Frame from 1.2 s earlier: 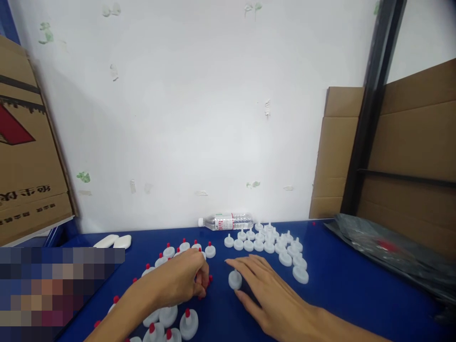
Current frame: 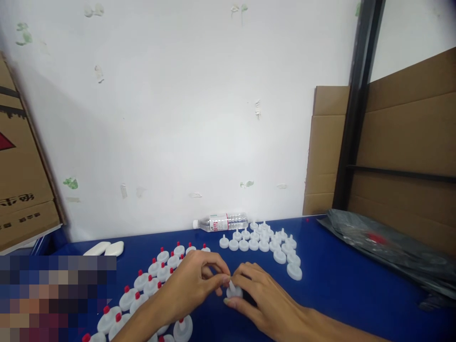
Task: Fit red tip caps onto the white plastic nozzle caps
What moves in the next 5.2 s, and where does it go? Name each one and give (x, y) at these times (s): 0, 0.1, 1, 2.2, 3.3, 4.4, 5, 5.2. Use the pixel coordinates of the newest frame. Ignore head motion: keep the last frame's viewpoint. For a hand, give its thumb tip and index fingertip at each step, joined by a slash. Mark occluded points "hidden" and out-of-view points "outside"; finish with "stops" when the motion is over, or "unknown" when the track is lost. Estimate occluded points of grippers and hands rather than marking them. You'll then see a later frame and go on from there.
white nozzle cap: (234, 292) (233, 292) (235, 289) (222, 253) (144, 261) stops
white nozzle cap: (224, 242) (224, 242) (224, 242) (224, 242) (233, 280) (231, 294) (237, 277) (237, 274)
small red tip cap: hidden hidden hidden hidden hidden (221, 265) (226, 271) (227, 274)
left hand: (230, 279)/(230, 284) (230, 278)/(231, 283) (226, 279)/(222, 298) (211, 241)/(211, 253) (200, 265)/(202, 272) (222, 257)/(221, 267) (229, 267)/(228, 272) (230, 267)/(229, 272)
right hand: (228, 305)/(222, 295) (228, 304)/(223, 294) (232, 296)/(230, 301) (227, 292)/(224, 251) (233, 292)/(222, 274) (234, 300)/(221, 300) (239, 291)/(224, 294) (240, 286)/(225, 289)

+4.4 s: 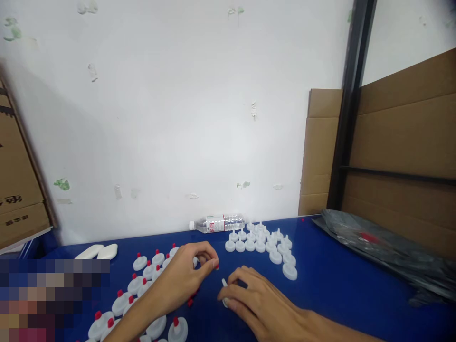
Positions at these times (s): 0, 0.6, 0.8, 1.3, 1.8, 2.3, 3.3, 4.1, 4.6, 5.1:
white nozzle cap: (227, 296) (233, 279) (233, 276) (235, 282) (231, 276) (149, 236) hidden (149, 256) stops
white nozzle cap: (240, 246) (240, 246) (240, 246) (240, 246) (240, 246) (240, 246) (237, 257) (233, 280) (235, 283) (235, 279)
small red tip cap: (217, 267) (222, 273) (223, 276) hidden hidden hidden hidden (148, 248) stops
left hand: (218, 258)/(218, 269) (225, 268)/(224, 274) (227, 268)/(226, 274) (227, 269)/(225, 293) (221, 262)/(227, 277) (144, 234)/(149, 237) (189, 249)/(194, 255) (198, 284)/(196, 292) (222, 265)/(224, 269) (226, 272)/(232, 275)
right hand: (230, 302)/(217, 302) (235, 292)/(220, 296) (236, 287)/(221, 291) (235, 291)/(236, 284) (231, 289)/(235, 283) (236, 295)/(229, 291) (239, 271)/(229, 255) (233, 291)/(229, 276) (234, 295)/(223, 275) (233, 292)/(227, 277)

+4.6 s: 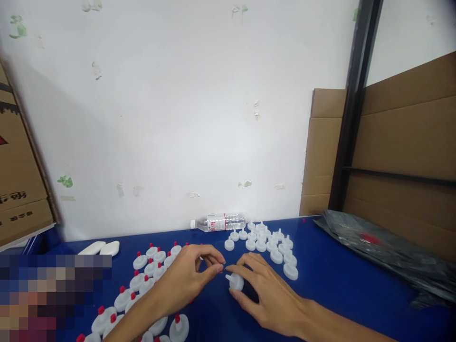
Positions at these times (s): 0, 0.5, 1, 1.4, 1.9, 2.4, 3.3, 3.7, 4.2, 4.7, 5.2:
white nozzle cap: (236, 281) (236, 278) (239, 277) (236, 279) (229, 244) (207, 244) stops
white nozzle cap: (229, 245) (229, 245) (229, 245) (229, 245) (229, 245) (229, 245) (233, 283) (236, 283) (236, 284) (234, 293) (234, 295)
small red tip cap: hidden (226, 272) (224, 261) (222, 254) (220, 246) (207, 237) stops
small red tip cap: hidden hidden hidden hidden hidden hidden (222, 264) (229, 277) (227, 275) hidden hidden
left hand: (223, 264)/(225, 267) (227, 271)/(233, 274) (225, 268)/(224, 287) (225, 267)/(222, 288) (178, 273)/(181, 278) (177, 280)/(178, 286) (220, 263)/(229, 267) (227, 272)/(238, 276) (224, 273)/(231, 282) (216, 286)/(220, 300) (213, 295)/(222, 303)
right hand: (235, 293)/(224, 273) (234, 290)/(229, 276) (235, 288)/(226, 273) (233, 287)/(226, 278) (222, 249)/(223, 247) (215, 237)/(218, 232) (237, 292)/(230, 284) (234, 292)/(230, 282) (231, 296)/(231, 288) (228, 307)/(232, 298) (228, 310)/(233, 301)

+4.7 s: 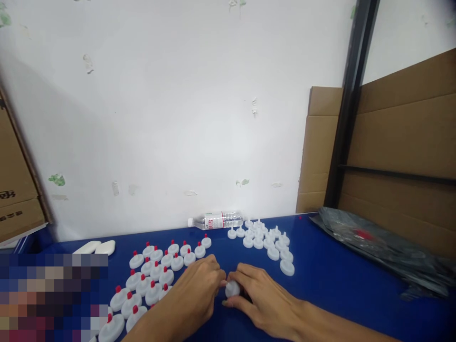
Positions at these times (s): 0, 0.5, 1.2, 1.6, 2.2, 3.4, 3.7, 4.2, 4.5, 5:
white nozzle cap: (232, 290) (233, 292) (217, 254) (213, 251) (210, 246) stops
white nozzle cap: (232, 234) (232, 234) (232, 234) (232, 234) hidden (228, 243) (223, 246) (223, 277) (225, 277) (228, 271)
small red tip cap: hidden hidden (217, 247) (213, 243) (210, 238) stops
left hand: (214, 284)/(218, 297) (211, 293)/(219, 300) (184, 250)/(186, 265) (178, 262)/(184, 269) (175, 273)/(182, 276) (191, 254)/(190, 265) (194, 252)/(198, 258) (213, 260)/(223, 266) (221, 262)/(229, 262) (225, 266)/(226, 269)
right hand: (226, 304)/(229, 295) (226, 307)/(231, 298) (214, 263)/(214, 249) (214, 263)/(218, 259) (226, 246)/(221, 236) (221, 251)/(221, 255) (219, 254)/(215, 255) (219, 289)/(222, 269) (220, 290)/(227, 274) (222, 281)/(233, 269)

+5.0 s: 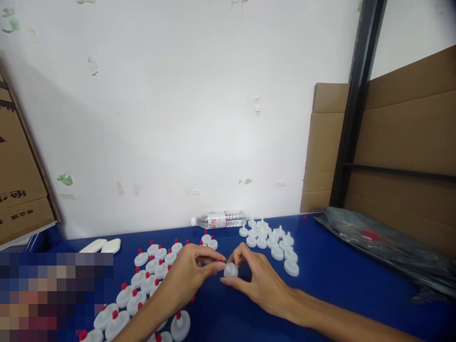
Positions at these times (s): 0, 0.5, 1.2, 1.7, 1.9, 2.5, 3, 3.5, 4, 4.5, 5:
white nozzle cap: (231, 271) (233, 272) (212, 242) (193, 222) hidden hidden hidden hidden hidden hidden hidden
white nozzle cap: (252, 241) (252, 241) (252, 241) (252, 241) (248, 244) (237, 252) (243, 249) (235, 255) (235, 262) (235, 270) (232, 269)
left hand: (228, 266)/(229, 268) (223, 266)/(221, 284) (206, 234)/(208, 238) (198, 225)/(197, 222) (195, 223)/(197, 228) (203, 276)/(206, 274) (208, 270)/(209, 273) (212, 254)/(215, 259) (207, 252)/(212, 260) (207, 254)/(214, 260) (217, 265)/(227, 271)
right hand: (225, 281)/(236, 269) (225, 283)/(239, 272) (228, 275)/(230, 265) (231, 272)/(224, 270) (236, 257)/(233, 245) (237, 256)/(231, 248) (238, 256)/(233, 254) (232, 265)/(225, 262) (237, 271)/(235, 275) (232, 280)/(220, 262) (229, 281)/(223, 253)

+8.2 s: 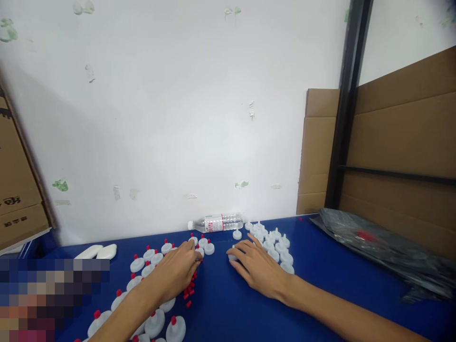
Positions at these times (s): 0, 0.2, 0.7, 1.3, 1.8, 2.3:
white nozzle cap: (233, 257) (229, 271) (234, 260) (230, 267) (226, 280) (225, 277)
left hand: (197, 259)/(202, 265) (197, 261)/(202, 268) (201, 270)/(211, 267) (205, 272)/(209, 279) (206, 264)/(211, 266) (219, 268)/(220, 273)
right hand: (232, 262)/(227, 258) (228, 274)/(223, 270) (232, 270)/(217, 268) (239, 276)/(208, 276) (227, 293)/(217, 264) (223, 287)/(220, 269)

